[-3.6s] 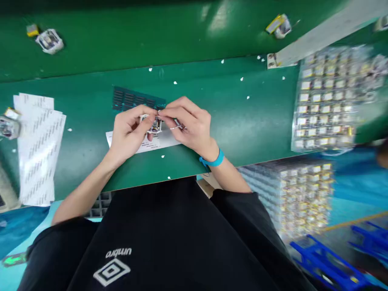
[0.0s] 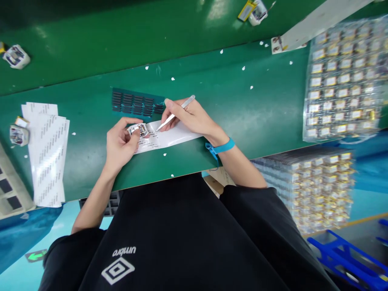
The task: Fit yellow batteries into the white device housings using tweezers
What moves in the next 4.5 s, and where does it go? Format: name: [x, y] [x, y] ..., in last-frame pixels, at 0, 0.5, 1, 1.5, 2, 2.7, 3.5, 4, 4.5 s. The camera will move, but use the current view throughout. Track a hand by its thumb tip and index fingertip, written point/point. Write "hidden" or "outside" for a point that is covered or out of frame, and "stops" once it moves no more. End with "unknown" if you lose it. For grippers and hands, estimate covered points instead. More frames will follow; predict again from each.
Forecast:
metal tweezers: [176, 113] [188, 100] [187, 101] [184, 100] [183, 101] [195, 94] [182, 108] [190, 109] [174, 146]
white housing with yellow battery: [138, 130] [146, 130] [155, 125] [157, 123] [158, 125] [150, 122] [156, 121] [122, 104] [130, 111]
left hand: [143, 129]/[142, 123] [156, 133]/[157, 123] [168, 139]/[168, 118] [167, 136]/[166, 116] [168, 137]/[167, 117] [152, 125]/[154, 108] [155, 120]/[160, 119] [131, 101]/[131, 103] [139, 108]/[132, 106]
right hand: [164, 99]/[162, 124] [176, 94]/[173, 110] [172, 99]/[169, 115] [169, 96]/[167, 115] [168, 98]/[167, 115] [180, 93]/[173, 109] [170, 103]/[162, 104] [177, 110]/[167, 97] [155, 134]/[149, 130]

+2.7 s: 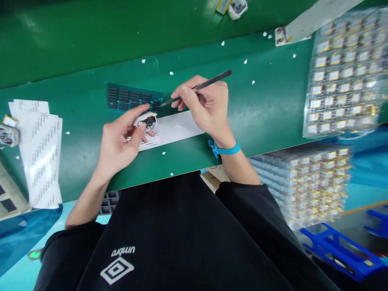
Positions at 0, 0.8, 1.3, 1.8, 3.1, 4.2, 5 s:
metal tweezers: [195, 89] [181, 104] [190, 105] [173, 145] [176, 137] [179, 112] [183, 120]
white housing with yellow battery: [147, 121] [154, 118] [116, 101] [125, 109] [123, 110] [38, 28] [38, 28]
white housing with yellow battery: [237, 8] [237, 8] [237, 8] [237, 8] [237, 8] [195, 11] [155, 108]
left hand: [150, 123]/[151, 105] [153, 117]/[158, 116] [126, 97]/[126, 100] [135, 105]/[128, 103] [135, 105]/[127, 109] [193, 27]/outside [162, 101]/[152, 99]
right hand: [179, 88]/[172, 105] [169, 99]/[160, 100] [176, 106]/[165, 93] [153, 132]/[146, 128] [159, 132]/[143, 126] [171, 104]/[154, 96] [166, 109]/[163, 105]

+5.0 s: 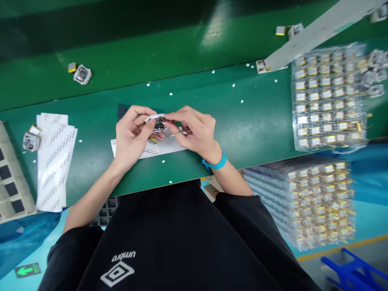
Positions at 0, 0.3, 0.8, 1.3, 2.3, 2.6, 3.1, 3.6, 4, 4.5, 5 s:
metal tweezers: [179, 133] [170, 139] [172, 125] [166, 125] [176, 137] [178, 122] [168, 152] [180, 118] [173, 122] [173, 120] [176, 119]
white housing with yellow battery: [156, 123] [151, 124] [151, 131] [147, 132] [150, 132] [151, 135] [149, 135] [153, 134] [141, 137] [140, 138] [155, 146]
left hand: [162, 118]/[154, 116] [156, 120]/[157, 116] [156, 130]/[159, 126] [154, 129]/[156, 128] [157, 128]/[153, 131] [161, 131]/[152, 133] [161, 128]/[152, 134] [166, 134]/[155, 129] [148, 135]/[139, 137] [148, 136]/[142, 136] [163, 155]/[166, 138]
right hand: [165, 124]/[163, 120] [166, 124]/[157, 124] [163, 122]/[157, 121] [176, 118]/[163, 111] [159, 130]/[152, 126] [156, 126]/[156, 127] [163, 138]/[153, 131] [157, 127]/[160, 128] [164, 115]/[165, 137] [163, 117]/[163, 131] [164, 120]/[164, 129]

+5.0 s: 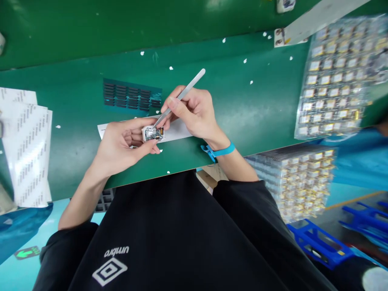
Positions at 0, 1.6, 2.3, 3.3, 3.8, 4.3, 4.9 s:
metal tweezers: [179, 98] [183, 93] [189, 92] [175, 137] [175, 129] [179, 123] [186, 112]
white housing with yellow battery: [153, 133] [156, 108] [156, 117] [119, 92] [122, 88] hidden [62, 13]
left hand: [161, 144]/[165, 123] [151, 114]/[159, 110] [156, 111]/[162, 112] [140, 90]/[126, 103] [142, 94]/[133, 103] [143, 92]/[135, 99] [84, 40]/[70, 35]
right hand: [165, 98]/[163, 112] [168, 96]/[161, 98] [176, 91]/[164, 84] [154, 125]/[140, 121] [155, 122]/[146, 113] [158, 119]/[147, 110] [169, 108]/[159, 97]

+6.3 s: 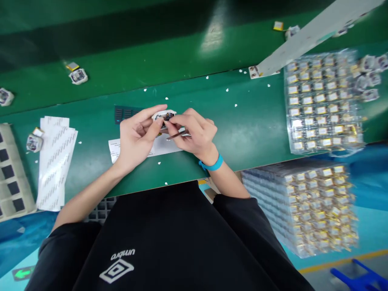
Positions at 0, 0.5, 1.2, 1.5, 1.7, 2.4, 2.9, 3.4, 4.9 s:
metal tweezers: [178, 134] [165, 144] [166, 129] [164, 135] [166, 136] [156, 145] [171, 136] [168, 117] [171, 117]
white housing with yellow battery: [164, 119] [148, 130] [145, 136] [146, 137] [147, 138] [145, 137] [145, 139] [140, 147] [151, 143]
left hand: [171, 116]/[168, 109] [154, 128]/[153, 120] [154, 137]/[155, 131] [155, 138]/[157, 132] [154, 139]/[156, 133] [154, 139]/[144, 132] [153, 137]/[142, 139] [145, 147]/[144, 144] [161, 150]/[161, 136]
right hand: [168, 122]/[168, 122] [160, 131]/[153, 128] [157, 129]/[153, 130] [164, 128]/[153, 128] [163, 129]/[154, 126] [157, 136]/[150, 131] [156, 133]/[149, 132] [156, 123]/[151, 138] [157, 121]/[158, 131]

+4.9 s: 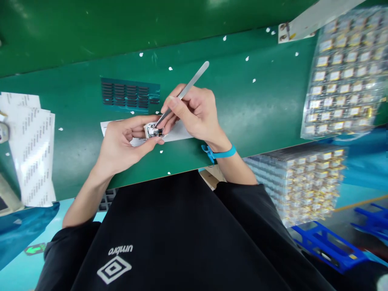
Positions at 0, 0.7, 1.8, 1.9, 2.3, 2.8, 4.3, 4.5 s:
metal tweezers: [182, 94] [185, 93] [178, 103] [174, 104] [181, 102] [178, 121] [174, 127] [180, 123]
white housing with yellow battery: [153, 130] [153, 133] [147, 110] [147, 110] [147, 109] [117, 84] [135, 98] [134, 97]
left hand: [166, 139]/[164, 120] [157, 132]/[164, 123] [144, 110]/[152, 109] [143, 109]/[151, 108] [144, 111]/[153, 107] [116, 86]/[113, 85] [138, 97]/[130, 99] [140, 96]/[131, 96]
right hand: [164, 98]/[161, 113] [173, 93]/[165, 108] [163, 104]/[156, 103] [162, 105]/[156, 103] [170, 98]/[160, 92] [161, 116]/[146, 106] [154, 126]/[142, 116] [159, 125]/[147, 112]

